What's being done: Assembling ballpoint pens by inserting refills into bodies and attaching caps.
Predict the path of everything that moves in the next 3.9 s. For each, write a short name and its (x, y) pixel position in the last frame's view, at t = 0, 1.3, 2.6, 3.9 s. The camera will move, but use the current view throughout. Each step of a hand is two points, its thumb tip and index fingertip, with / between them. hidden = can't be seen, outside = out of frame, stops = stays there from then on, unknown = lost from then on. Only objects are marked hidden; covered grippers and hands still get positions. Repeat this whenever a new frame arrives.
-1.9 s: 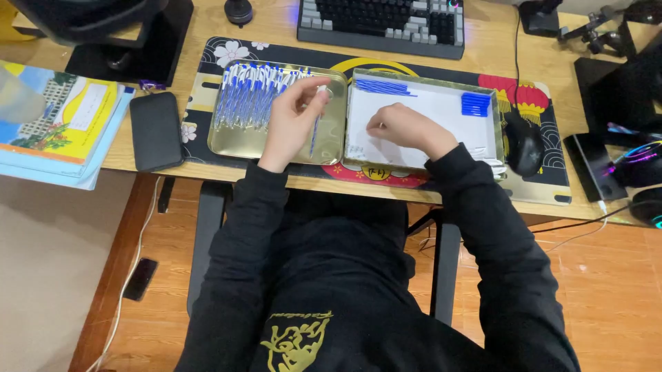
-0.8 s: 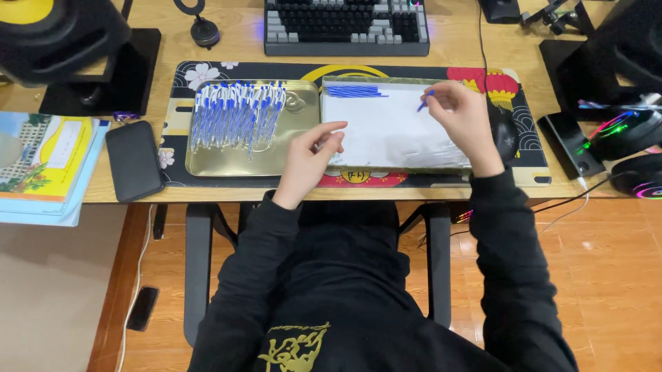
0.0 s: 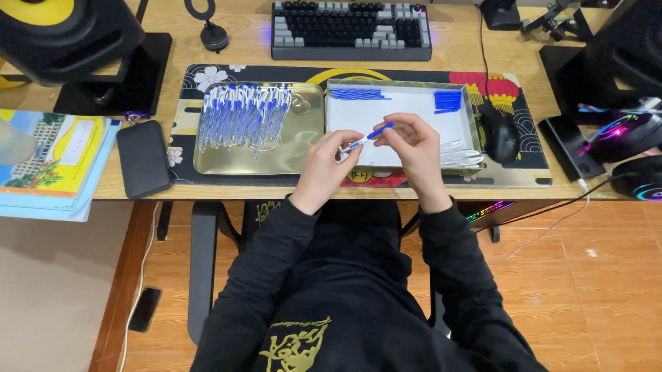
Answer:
clear pen body with white clip: (349, 149) (298, 104) (291, 129) (291, 129)
blue pen cap: (380, 131) (308, 98) hidden hidden
white charging cable: (548, 229) (591, 210) (626, 240) (600, 265)
left hand: (360, 148)/(364, 135) (302, 107)/(291, 107) (584, 251)/(585, 261) (557, 245)/(557, 268)
right hand: (383, 130)/(384, 117) (589, 219)/(581, 214) (540, 260)/(541, 267) (619, 278)/(581, 258)

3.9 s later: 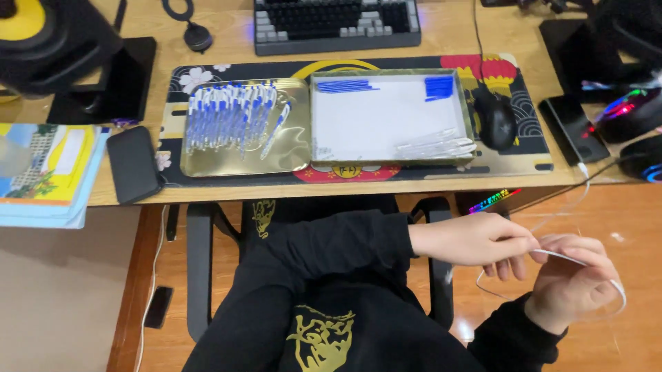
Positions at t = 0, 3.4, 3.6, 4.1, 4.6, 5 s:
white charging cable: (579, 263) hidden (512, 257) stops
left hand: (533, 244)/(537, 266) (233, 199)/(189, 161) (308, 183)/(315, 163) (294, 178)/(303, 165) (272, 171)/(280, 162) (275, 170)/(283, 161)
right hand: (603, 275)/(567, 254) (570, 59)/(554, 74) (421, 141)/(420, 138) (417, 126)/(413, 121) (315, 139)/(311, 128) (311, 153)/(310, 140)

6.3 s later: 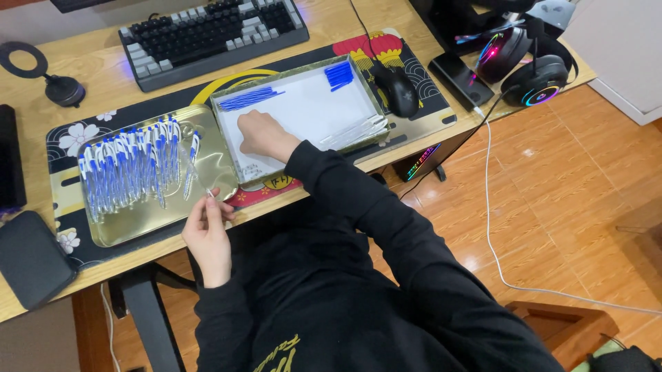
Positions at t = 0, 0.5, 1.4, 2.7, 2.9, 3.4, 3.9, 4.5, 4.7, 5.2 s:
clear pen body with white clip: (211, 194) (218, 181) (225, 221) (237, 207) (224, 204) (170, 187) (184, 189) (241, 200) (250, 201) (248, 198)
blue ink refill: hidden hidden hidden hidden hidden hidden hidden (288, 150) (285, 152) (272, 170)
left hand: (211, 199)/(218, 189) (224, 201)/(210, 193) (239, 210)/(227, 215) (250, 210)/(233, 208) (238, 208)/(221, 199) (154, 182)/(149, 168) (172, 176)/(151, 165) (257, 192)/(256, 183) (267, 198)/(266, 188) (261, 196)/(258, 186)
right hand: (247, 143)/(248, 137) (244, 135)/(230, 99) (233, 216)/(224, 210) (288, 109)/(285, 104) (265, 116)/(267, 115) (257, 101)/(260, 103) (257, 105)/(256, 101) (284, 157)/(276, 155) (282, 161)/(276, 150) (262, 182)/(259, 173)

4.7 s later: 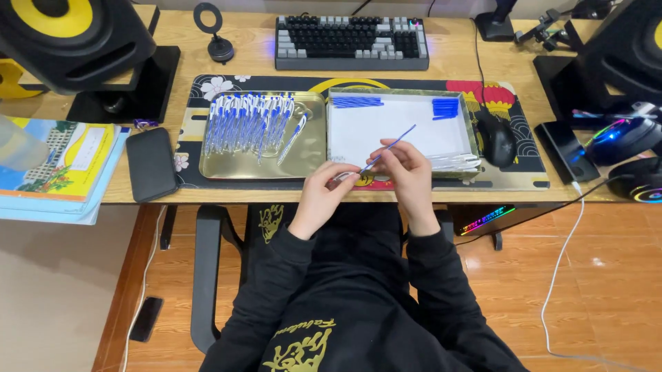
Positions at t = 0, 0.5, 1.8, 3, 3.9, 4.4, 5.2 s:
clear pen body with white clip: (343, 176) (343, 172) (348, 175) (346, 178) (355, 168) (352, 164) (240, 109)
blue ink refill: (390, 146) (374, 156) hidden hidden hidden hidden hidden
blue pen cap: hidden hidden (396, 134) (357, 170) (362, 165) (365, 162) hidden
left hand: (358, 179)/(361, 170) (354, 175)/(356, 166) (360, 173)/(364, 164) (354, 177)/(359, 167) (352, 172)/(352, 161) (347, 172)/(347, 159) (245, 115)/(242, 108)
right hand: (385, 152)/(382, 141) (363, 162)/(362, 154) (397, 130)/(394, 117) (364, 167)/(366, 158) (362, 175)/(357, 161) (379, 177)/(374, 154) (421, 157)/(411, 147)

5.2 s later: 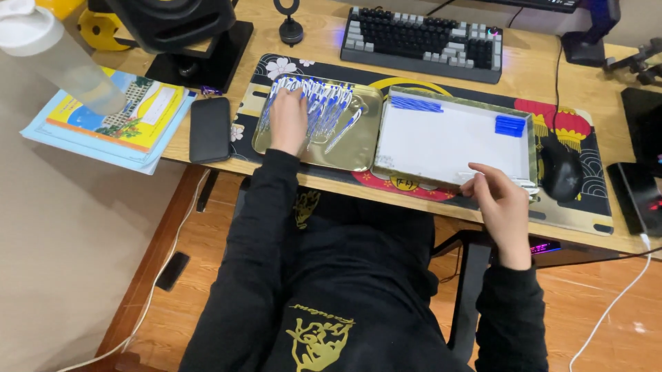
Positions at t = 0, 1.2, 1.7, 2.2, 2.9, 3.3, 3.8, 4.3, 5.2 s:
clear pen body with white clip: hidden (434, 134) (343, 143) (342, 146) (348, 149) (360, 151) (350, 166) (395, 168) (377, 165)
left hand: (304, 102)/(302, 94) (422, 156)/(429, 132) (336, 154)/(338, 144) (331, 155)/(334, 148) (342, 157)/(344, 148) (348, 155)/(353, 154) (354, 165)/(343, 158) (390, 174)/(391, 169) (377, 172)/(373, 165)
right hand: (477, 177)/(468, 165) (455, 126)/(458, 113) (379, 157)/(381, 145) (379, 159)/(383, 146) (391, 149)/(391, 141) (393, 152)/(391, 148) (406, 133)/(405, 126) (408, 160)/(410, 157) (403, 115)/(403, 109)

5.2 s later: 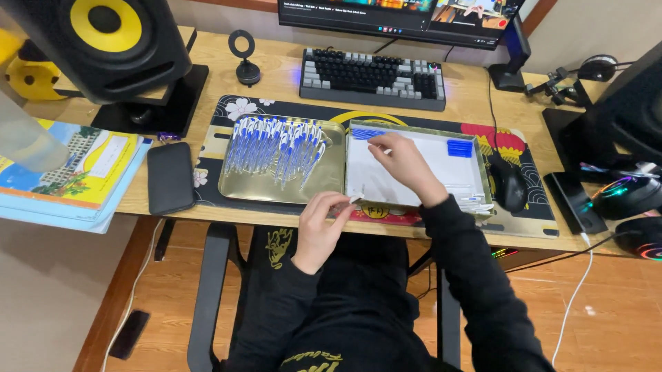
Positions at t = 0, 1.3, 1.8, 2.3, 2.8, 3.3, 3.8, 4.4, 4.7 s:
clear pen body with white clip: (354, 199) (360, 195) (372, 215) (368, 210) (362, 211) (353, 206) (375, 202) (379, 205) (384, 205)
blue ink refill: hidden (406, 186) (418, 199) (422, 199) (386, 199) hidden hidden hidden hidden
blue pen cap: hidden hidden hidden hidden hidden (451, 148) (408, 178) (400, 190) (403, 193)
left hand: (354, 206)/(350, 200) (367, 201)/(370, 183) (385, 220)/(389, 212) (380, 211)/(382, 204) (376, 211)/(377, 202) (361, 205)/(365, 195) (390, 204)/(395, 186) (388, 206)/(395, 192) (390, 208)/(397, 194)
right hand: (370, 148)/(368, 142) (407, 190)/(394, 176) (411, 200)/(404, 196) (413, 199)/(406, 196) (407, 188)/(402, 177) (454, 161)/(456, 158) (413, 176)/(418, 164) (403, 188)/(403, 182) (402, 192)/(402, 186)

